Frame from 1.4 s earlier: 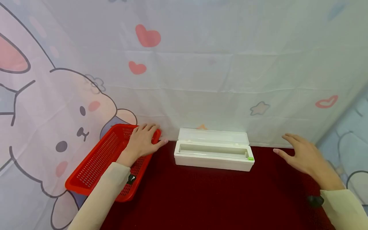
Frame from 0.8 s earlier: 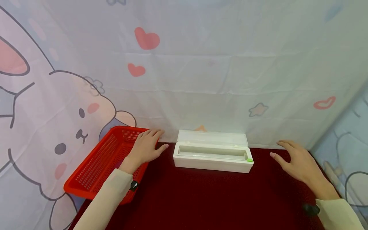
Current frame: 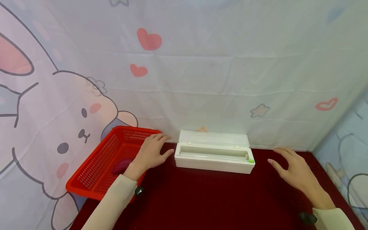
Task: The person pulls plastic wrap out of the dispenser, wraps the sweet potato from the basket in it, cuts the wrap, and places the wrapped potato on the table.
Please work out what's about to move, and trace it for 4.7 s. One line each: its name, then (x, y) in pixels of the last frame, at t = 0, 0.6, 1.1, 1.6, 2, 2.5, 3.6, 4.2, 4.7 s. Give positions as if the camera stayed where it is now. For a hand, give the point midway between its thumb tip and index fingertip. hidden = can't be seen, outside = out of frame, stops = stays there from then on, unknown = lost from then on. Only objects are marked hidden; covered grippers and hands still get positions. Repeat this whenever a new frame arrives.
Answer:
left hand: (171, 142) (175, 146) (177, 148) (180, 149) (181, 152) stops
right hand: (265, 153) (260, 156) (255, 157) (252, 159) (248, 159) (245, 161) stops

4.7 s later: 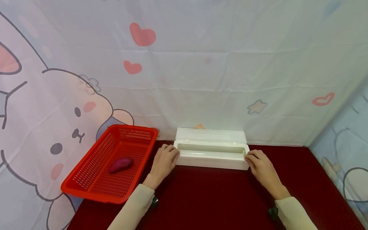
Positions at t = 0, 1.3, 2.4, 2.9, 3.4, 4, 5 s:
clear plastic wrap: (212, 154) (212, 153) (212, 151) (212, 150) (213, 149) stops
left hand: (178, 151) (176, 148) (176, 145) (175, 143) (176, 142) (176, 141) (176, 138)
right hand: (241, 156) (243, 153) (245, 150) (246, 149) (247, 148) (247, 147) (247, 143)

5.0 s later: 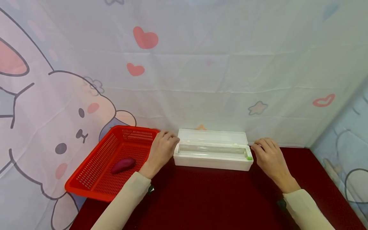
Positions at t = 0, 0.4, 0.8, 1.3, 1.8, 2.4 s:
clear plastic wrap: (214, 147) (214, 145) (214, 144) (215, 142) (215, 140) (215, 138)
left hand: (177, 138) (177, 136) (177, 134) (176, 131) (176, 128) (176, 124)
right hand: (248, 144) (249, 142) (250, 140) (251, 138) (252, 134) (252, 130)

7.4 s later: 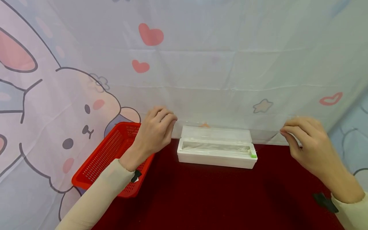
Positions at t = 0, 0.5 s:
left hand: (174, 120) (173, 127)
right hand: (275, 130) (276, 142)

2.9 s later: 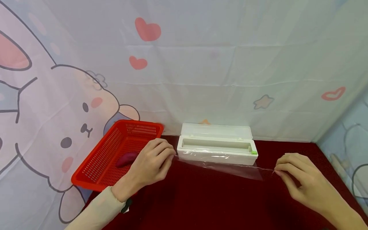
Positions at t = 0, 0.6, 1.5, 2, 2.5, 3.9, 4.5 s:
clear plastic wrap: (220, 161) (219, 167) (217, 174) (217, 177) (217, 181) (216, 183) (216, 184)
left hand: (173, 153) (174, 163) (175, 179) (175, 185) (175, 191) (174, 197) (173, 199)
right hand: (270, 170) (263, 179) (258, 193) (256, 201) (252, 205) (251, 210) (250, 212)

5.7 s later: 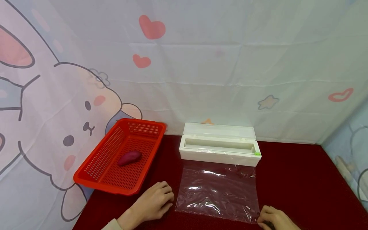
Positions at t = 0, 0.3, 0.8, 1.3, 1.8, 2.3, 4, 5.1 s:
left hand: (172, 197) (172, 194) (172, 185) (171, 177) (166, 172) (162, 163) (146, 150) (145, 149)

